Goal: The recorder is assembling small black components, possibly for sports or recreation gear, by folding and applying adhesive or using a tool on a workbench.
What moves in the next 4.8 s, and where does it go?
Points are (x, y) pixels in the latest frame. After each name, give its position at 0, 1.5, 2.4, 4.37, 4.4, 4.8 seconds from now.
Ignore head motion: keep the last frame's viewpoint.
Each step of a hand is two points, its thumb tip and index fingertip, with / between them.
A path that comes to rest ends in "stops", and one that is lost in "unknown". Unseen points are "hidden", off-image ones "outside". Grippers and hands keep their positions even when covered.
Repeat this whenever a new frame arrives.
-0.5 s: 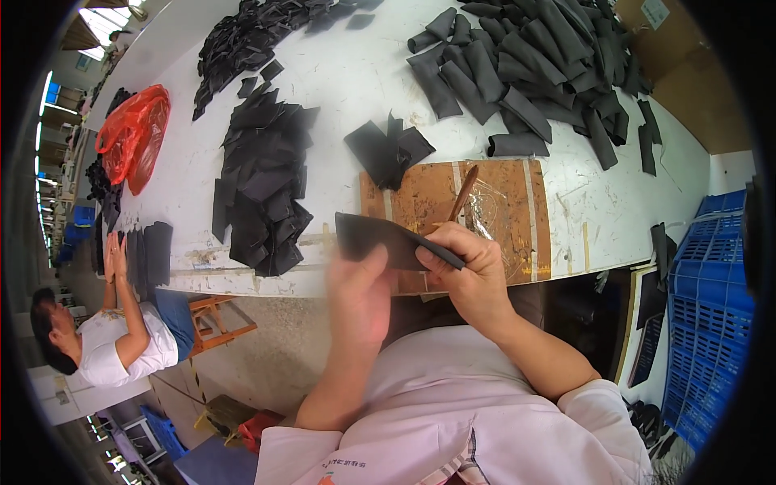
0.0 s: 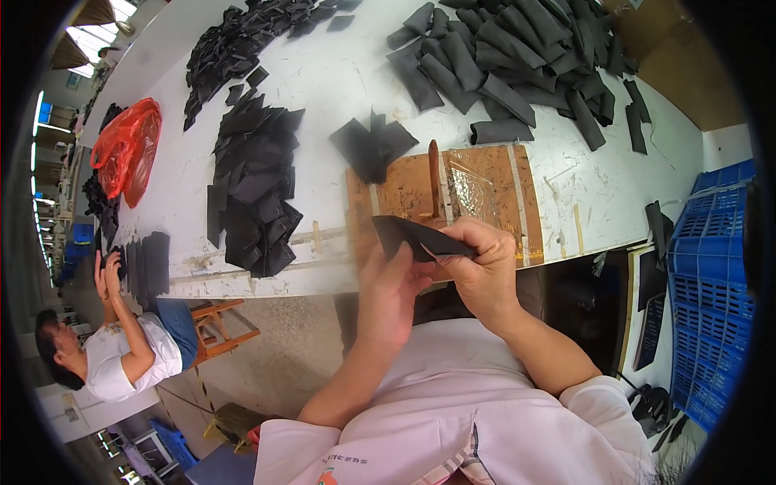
black fabric sleeve: (418, 239) (424, 253) (399, 229) (439, 235) (439, 230) (435, 212)
left hand: (404, 249)/(411, 239) (408, 256)/(406, 252) (407, 272)/(391, 247) (420, 260)/(397, 206) (424, 255)/(405, 210) (394, 185)/(395, 169)
right hand: (428, 252)/(432, 243) (442, 270)/(450, 267) (426, 270)/(428, 265) (451, 240)/(468, 238) (450, 236)/(468, 236) (450, 192)/(468, 202)

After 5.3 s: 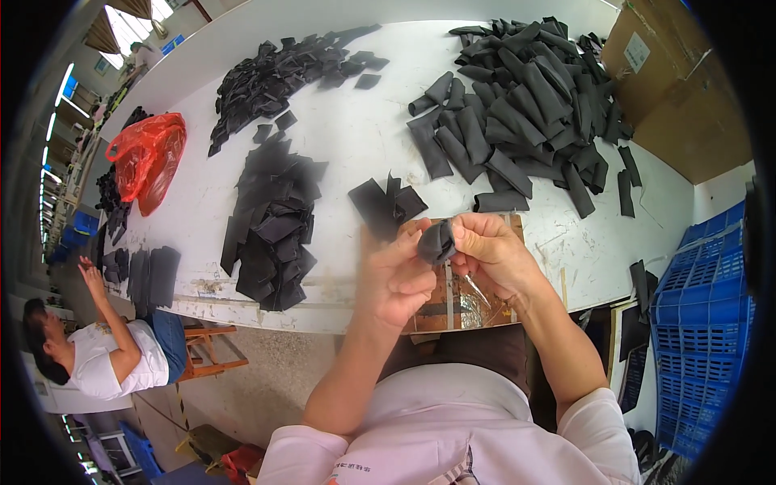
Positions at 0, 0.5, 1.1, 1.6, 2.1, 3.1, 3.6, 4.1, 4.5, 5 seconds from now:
black fabric sleeve: (436, 242) (431, 250) (431, 251) (447, 241) (450, 242) (422, 252) (428, 244) (460, 101) stops
black fabric sleeve: (392, 202) (392, 202) (392, 202) (392, 202) (392, 202) (392, 202) (392, 202) (387, 196) (400, 288) (413, 320)
left hand: (407, 233)/(421, 215) (408, 248)/(421, 229) (420, 258)/(417, 250) (469, 245)/(466, 237) (471, 252)/(463, 247) (386, 233)/(401, 221) (402, 217)/(408, 211) (385, 220)/(376, 218) (367, 276)/(378, 274) (391, 318)/(404, 318)
right hand: (450, 221)/(453, 246) (444, 224)/(444, 249) (438, 269)/(453, 253) (442, 261)/(446, 252) (445, 267)/(445, 257) (431, 266)/(450, 264) (433, 271)/(462, 265) (470, 255)/(465, 269) (410, 319)/(407, 297) (422, 338)/(417, 322)

